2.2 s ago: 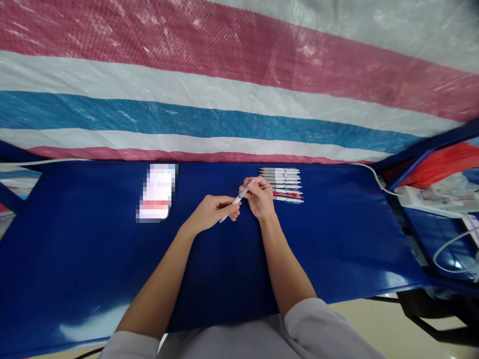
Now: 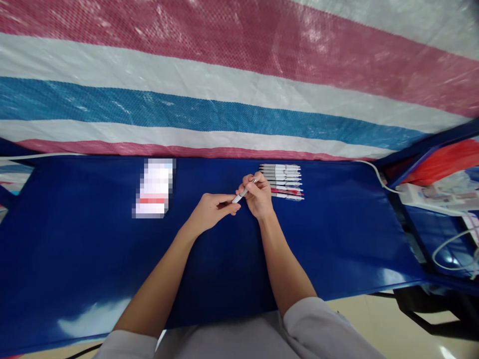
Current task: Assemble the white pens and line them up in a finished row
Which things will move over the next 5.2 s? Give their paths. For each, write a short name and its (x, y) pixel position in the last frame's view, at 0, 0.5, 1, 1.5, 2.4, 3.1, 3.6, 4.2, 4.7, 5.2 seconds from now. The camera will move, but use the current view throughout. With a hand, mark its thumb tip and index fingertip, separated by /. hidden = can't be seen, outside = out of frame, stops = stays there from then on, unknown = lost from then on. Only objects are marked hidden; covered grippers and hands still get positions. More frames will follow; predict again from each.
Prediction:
white pen with grey grip: (238, 197) (237, 206) (236, 193) (235, 203) (235, 198) (237, 198) (236, 191) (233, 186) (214, 185) (231, 187)
left hand: (240, 205)/(240, 207) (241, 209)/(242, 212) (237, 199)/(239, 194) (240, 208)/(243, 210) (240, 201)/(242, 205) (239, 203)/(242, 207) (236, 196)/(239, 192) (235, 193)/(236, 188) (224, 182)/(219, 183) (209, 184)/(218, 183)
right hand: (246, 183)/(253, 185) (251, 186)/(249, 182) (245, 177)/(252, 179) (251, 186)/(249, 182) (249, 181)/(248, 176) (251, 182)/(249, 180) (248, 176)/(250, 175) (262, 173)/(253, 169) (240, 196)/(242, 187) (256, 187)/(256, 184)

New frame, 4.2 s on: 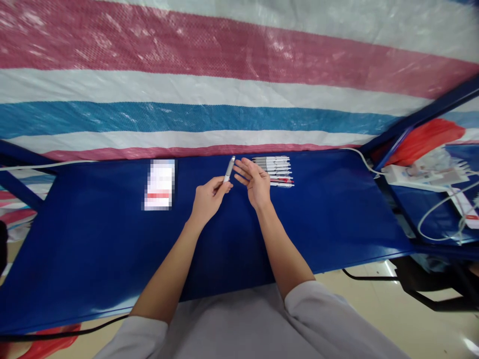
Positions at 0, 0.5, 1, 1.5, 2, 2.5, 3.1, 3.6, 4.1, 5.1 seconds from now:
white pen with grey grip: (227, 177) (210, 175) (224, 176) (246, 173) (249, 178) stops
left hand: (229, 182)/(230, 179) (217, 171)/(214, 173) (205, 174)/(214, 174) (222, 192)/(223, 180) (225, 189)/(224, 173) (226, 191)/(223, 174) stops
right hand: (250, 162)/(243, 160) (233, 184)/(235, 177) (246, 175)/(247, 173) (266, 166)/(265, 164) (277, 170)/(267, 173) (273, 170)/(268, 175) (272, 171)/(269, 177) stops

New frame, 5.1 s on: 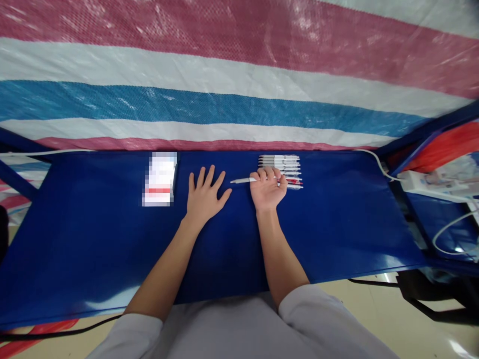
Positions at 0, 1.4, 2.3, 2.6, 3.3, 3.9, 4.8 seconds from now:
white pen with grey grip: (254, 179) (255, 180) (251, 183) (246, 182) (239, 194) (269, 194) (275, 189)
right hand: (282, 173)/(278, 180) (284, 173)/(278, 180) (291, 172)/(278, 184) (280, 174)/(275, 167) (245, 198)/(236, 195) (270, 196)/(263, 193) (277, 192)/(268, 190)

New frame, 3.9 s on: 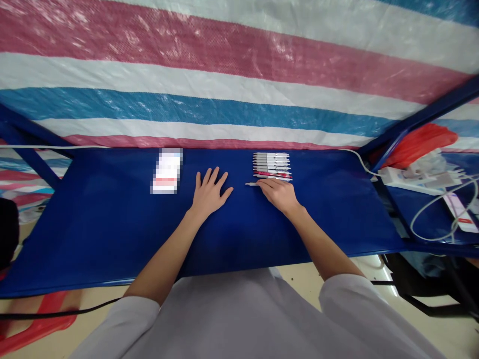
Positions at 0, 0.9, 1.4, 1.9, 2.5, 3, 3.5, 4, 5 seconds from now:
white pen with grey grip: (262, 184) (268, 180) (268, 181) (272, 182) (272, 182) (272, 182) (272, 182) (272, 182) (269, 185)
right hand: (262, 185)/(256, 184) (268, 182)/(261, 182) (269, 184)/(261, 182) (234, 187)/(231, 176) (225, 189)/(225, 176) (225, 189)/(225, 176) (229, 186)/(226, 175) (268, 164)/(263, 154) (266, 166)/(262, 159)

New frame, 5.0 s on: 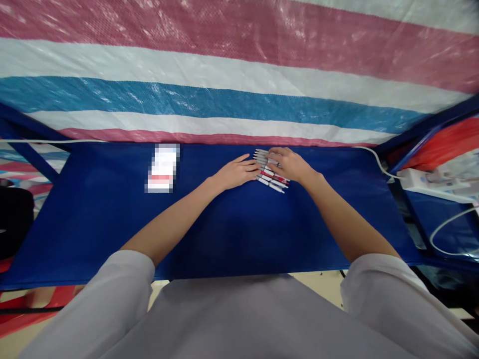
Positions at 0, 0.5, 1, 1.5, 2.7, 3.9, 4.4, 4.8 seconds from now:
white pen with grey grip: (270, 185) (259, 187) (243, 178) (240, 170) (232, 169) (229, 159) (222, 158) (221, 158)
bunch of white pens with one red pen: (271, 169) (266, 172) (258, 176) (258, 175) (250, 174) (246, 171) (239, 170) (238, 171)
left hand: (255, 177)/(262, 175) (249, 183)/(259, 179) (238, 178)/(248, 179) (264, 206)/(257, 175) (244, 193)/(244, 173) (249, 189)/(243, 162) stops
right hand: (269, 165)/(264, 157) (266, 169)/(262, 159) (260, 175)/(259, 164) (267, 183)/(259, 170) (255, 195)/(252, 173) (259, 175)/(249, 160) (250, 178)/(245, 168) (254, 177)/(246, 164)

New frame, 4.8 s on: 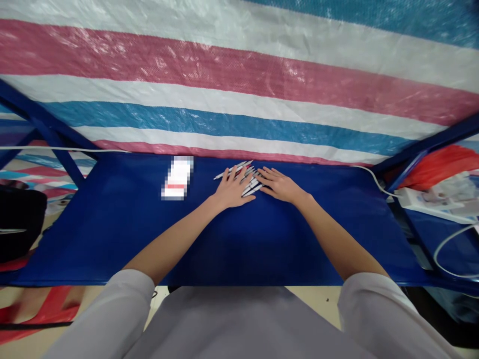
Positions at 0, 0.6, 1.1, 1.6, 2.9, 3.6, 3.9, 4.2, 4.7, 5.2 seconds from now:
white pen with grey grip: (232, 171) (229, 163) (228, 163) (232, 162) (233, 161) (232, 162) (233, 162) (232, 161) stops
bunch of white pens with one red pen: (246, 182) (240, 177) (242, 178) (242, 177) (236, 178) stops
left hand: (254, 197)/(252, 174) (234, 193)/(245, 176) (246, 193)/(242, 168) (247, 192)/(243, 168) (233, 178)/(229, 160) (231, 196)/(230, 165) (229, 192)/(230, 165) (230, 190)/(233, 168) (234, 192)/(241, 179) (234, 191)/(239, 179)
right hand: (261, 189)/(254, 176) (255, 182)/(249, 170) (250, 172)/(246, 164) (249, 170)/(244, 162) (247, 169)/(242, 165) (249, 188)/(242, 168) (247, 189)/(241, 169) (245, 187)/(240, 168) (246, 180)/(239, 167) (240, 163)/(234, 162)

